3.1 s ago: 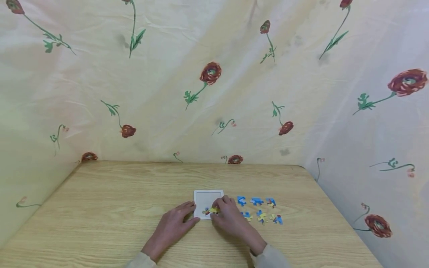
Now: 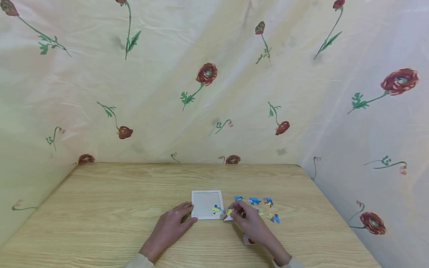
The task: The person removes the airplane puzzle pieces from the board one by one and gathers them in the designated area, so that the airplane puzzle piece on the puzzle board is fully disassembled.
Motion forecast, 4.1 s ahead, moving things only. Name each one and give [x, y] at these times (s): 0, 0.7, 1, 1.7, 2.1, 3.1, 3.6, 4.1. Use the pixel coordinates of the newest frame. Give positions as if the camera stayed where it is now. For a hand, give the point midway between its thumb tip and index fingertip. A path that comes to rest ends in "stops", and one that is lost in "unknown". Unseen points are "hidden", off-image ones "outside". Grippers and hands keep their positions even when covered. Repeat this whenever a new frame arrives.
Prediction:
yellow and white puzzle piece: [227, 214] [245, 218] [253, 220] [264, 229] [265, 235] stops
right hand: [237, 212] [254, 216] [262, 217] [273, 226] [276, 232] [273, 235] stops

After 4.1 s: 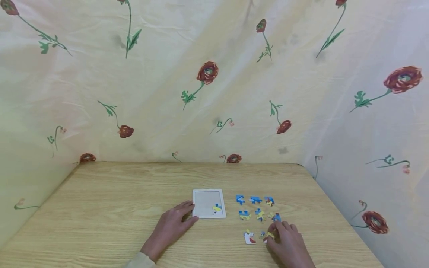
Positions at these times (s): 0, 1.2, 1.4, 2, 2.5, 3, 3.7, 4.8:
right hand: [274, 236] [251, 216] [244, 213] [229, 210] [224, 209] [224, 210] [223, 208] [219, 209]

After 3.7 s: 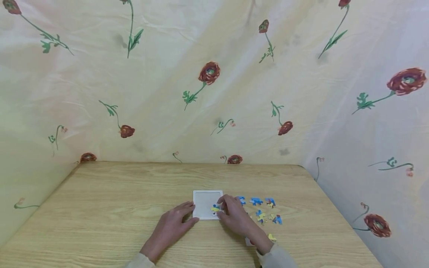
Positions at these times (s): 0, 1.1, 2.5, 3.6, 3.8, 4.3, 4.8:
blue, yellow and white corner puzzle piece: [216, 210] [214, 210] [244, 215] [273, 225] [276, 226] [281, 230] [283, 235]
right hand: [224, 209] [219, 210] [251, 212] [282, 221] [284, 222] [290, 226] [292, 231]

